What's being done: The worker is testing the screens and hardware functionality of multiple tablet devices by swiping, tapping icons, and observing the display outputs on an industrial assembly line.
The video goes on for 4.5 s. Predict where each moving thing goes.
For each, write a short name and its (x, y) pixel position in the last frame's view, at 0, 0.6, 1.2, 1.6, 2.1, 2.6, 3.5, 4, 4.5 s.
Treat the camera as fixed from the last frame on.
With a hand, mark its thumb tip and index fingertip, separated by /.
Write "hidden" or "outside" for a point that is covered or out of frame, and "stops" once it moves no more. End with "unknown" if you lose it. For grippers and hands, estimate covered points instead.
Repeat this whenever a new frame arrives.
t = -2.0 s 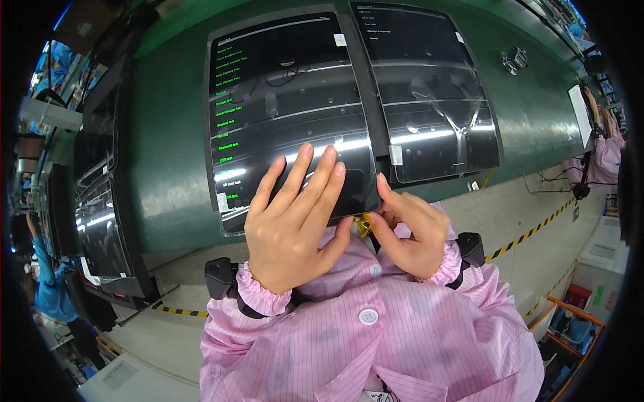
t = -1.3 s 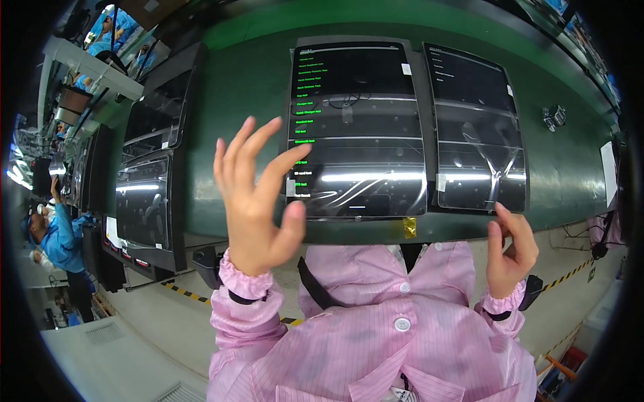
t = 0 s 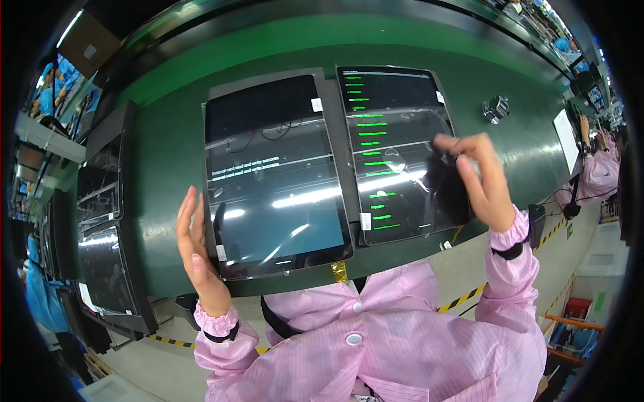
test card with yellow tape tab: (339, 271) (339, 271) (339, 271) (351, 263) (502, 191) (484, 167) stops
left hand: (196, 252)/(189, 193) (195, 251)/(187, 194) (206, 274)/(201, 193) (350, 278)/(326, 218) (323, 226)/(317, 168) (425, 246)/(436, 196) (249, 144)/(260, 110) (256, 129)/(270, 97) (259, 248)/(285, 222)
right hand: (463, 159)/(456, 153) (442, 217)/(443, 203) (450, 214)/(490, 154) (360, 253)/(346, 259) (493, 196)/(488, 204) (459, 211)/(453, 220) (420, 90)/(416, 71) (441, 90)/(434, 71) (485, 192)/(478, 191)

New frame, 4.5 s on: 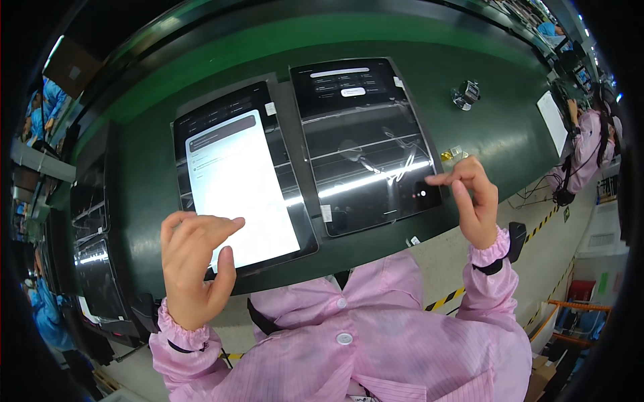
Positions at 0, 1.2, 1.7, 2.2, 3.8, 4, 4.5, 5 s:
black tablet with protective film: (241, 179) (241, 179) (241, 179) (241, 179) (241, 179) (241, 179) (241, 179) (222, 56)
black tablet with protective film: (365, 144) (365, 144) (365, 144) (365, 144) (365, 144) (365, 144) (365, 144) (326, 31)
dark gray foam tray: (297, 159) (297, 159) (297, 159) (297, 159) (297, 159) (297, 159) (297, 159) (272, 43)
left hand: (218, 250)/(237, 224) (244, 260)/(267, 240) (255, 265)/(278, 245) (196, 213)/(209, 179) (207, 231)/(200, 183) (274, 277)/(219, 210) (350, 249)/(367, 199) (307, 87)/(314, 51)
right hand: (455, 181)/(447, 180) (454, 192)/(450, 196) (458, 187)/(454, 187) (394, 151)/(377, 121) (466, 99)/(477, 80) (467, 101)/(482, 78) (402, 233)/(430, 138) (450, 161)/(443, 142)

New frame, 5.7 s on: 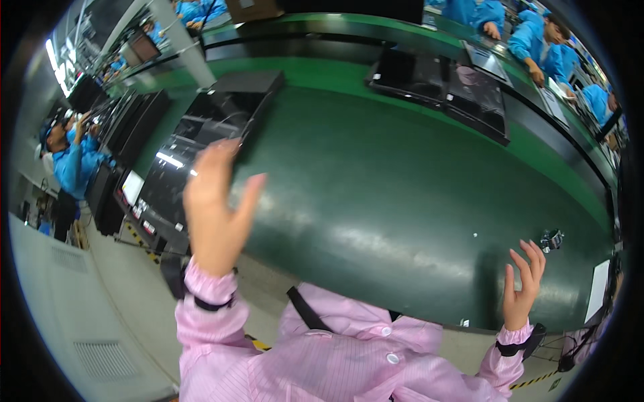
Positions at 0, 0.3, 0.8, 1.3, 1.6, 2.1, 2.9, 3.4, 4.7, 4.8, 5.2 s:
black tablet with protective film: (169, 191) (169, 191) (194, 240) (339, 189) (373, 186) (373, 186) (373, 186) (373, 186) (373, 186) (373, 186) (364, 199)
black tablet with protective film: (219, 119) (219, 119) (263, 182) (440, 221) (464, 227) stops
dark gray foam tray: (204, 147) (204, 147) (248, 196) (407, 209) (415, 213) stops
test card with yellow tape tab: (527, 267) (527, 267) (527, 267) (527, 267) (527, 267) (527, 267) (527, 267) (527, 267) (525, 261) (527, 259) (489, 293)
test card with yellow tape tab: (530, 282) (530, 282) (530, 282) (530, 282) (542, 273) (541, 286) (481, 314) (481, 308) (472, 302) stops
left hand: (257, 178)/(230, 142) (166, 230)/(167, 228) (175, 277)/(173, 263) (278, 205)/(280, 183) (313, 193)/(304, 151) (461, 296)/(480, 256) (447, 290)/(487, 267) (448, 303)/(484, 269) (433, 292)/(469, 250) (385, 273)/(420, 213) (350, 267)/(379, 238)
right hand: (512, 266)/(513, 253) (424, 259)/(419, 241) (437, 277)/(439, 260) (535, 277)/(537, 279) (532, 271)/(534, 276) (532, 270)/(535, 275) (462, 311)/(475, 305) (475, 301)/(480, 294) (524, 268)/(531, 255) (526, 266)/(531, 262) (483, 295)/(489, 288)

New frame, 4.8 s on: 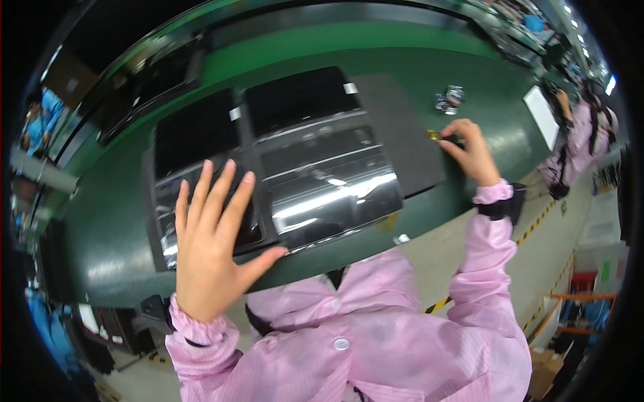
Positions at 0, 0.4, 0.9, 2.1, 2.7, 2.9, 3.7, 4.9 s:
black tablet with protective film: (204, 176) (211, 194) (215, 195) stops
test card with yellow tape tab: (438, 136) (398, 203) (276, 288) (273, 275) (266, 278) stops
left hand: (270, 251)/(250, 175) (247, 262)/(243, 222) (260, 264)/(255, 224) (261, 268)/(254, 226) (253, 274)/(247, 232) (215, 208)/(217, 169) (232, 217)/(219, 123) (180, 168)/(172, 131)
right hand: (443, 143)/(447, 136) (397, 206)/(398, 196) (297, 293)/(278, 278) (297, 265)/(288, 233) (290, 263)/(284, 236) (378, 134)/(378, 127) (379, 149)/(368, 131) (395, 170)/(390, 175)

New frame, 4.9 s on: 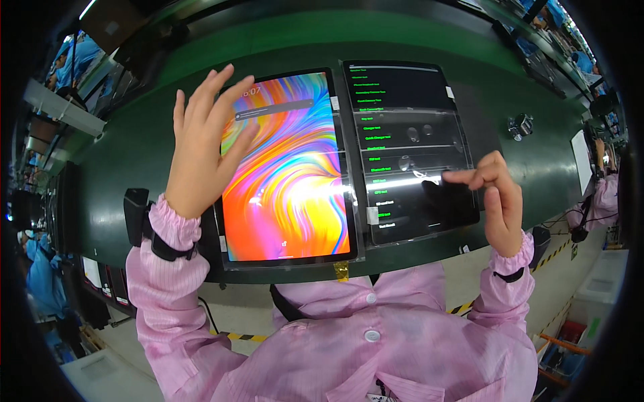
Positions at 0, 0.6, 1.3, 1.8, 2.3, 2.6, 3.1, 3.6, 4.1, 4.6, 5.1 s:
test card with yellow tape tab: (341, 269) (341, 269) (341, 269) (341, 269) (341, 269) (341, 269) (341, 269) (341, 269) (341, 273) (458, 230) (515, 199)
left hand: (249, 127)/(250, 83) (217, 166)/(209, 128) (204, 265)/(231, 220) (186, 270)/(216, 209) (181, 261)/(185, 191) (187, 253)/(182, 184) (191, 242)/(189, 183) (335, 318)/(321, 262) (363, 281)/(347, 225) (357, 250)/(320, 186) (382, 222)/(390, 172)
right hand: (484, 185)/(474, 188) (448, 216)/(449, 207) (477, 215)/(470, 212) (487, 221)/(480, 215) (504, 191)/(498, 183) (503, 183)/(502, 161) (471, 203)/(483, 165) (423, 271)/(410, 267) (351, 250)/(332, 261) (345, 266)/(331, 286) (509, 204)/(508, 211)

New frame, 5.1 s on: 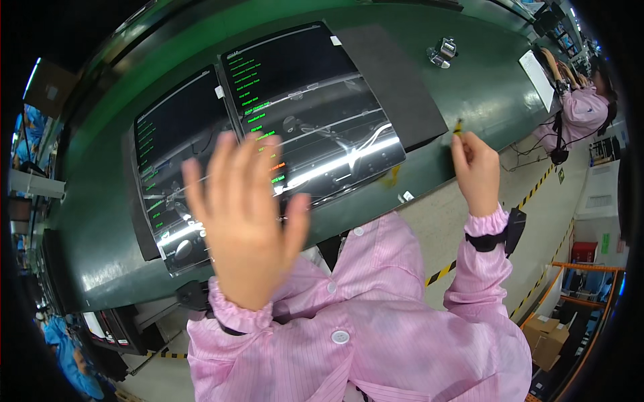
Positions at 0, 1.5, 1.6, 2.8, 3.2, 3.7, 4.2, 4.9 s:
test card with yellow tape tab: (458, 128) (443, 108) stops
test card with yellow tape tab: (391, 177) (391, 177) (391, 177) (391, 177) (391, 177) (391, 177) (400, 192) (457, 99)
left hand: (287, 194)/(268, 139) (372, 180)/(377, 134) (373, 180)/(377, 134) (224, 274)/(135, 200) (224, 256)/(138, 196) (254, 250)/(202, 197) (390, 217)/(379, 156) (350, 181)/(350, 132)
right hand: (456, 137)/(459, 144) (394, 180)/(393, 146) (394, 179)/(394, 144) (384, 196)/(404, 107) (388, 180)/(407, 105) (425, 166)/(433, 142) (401, 176)/(414, 145) (438, 118)/(448, 114)

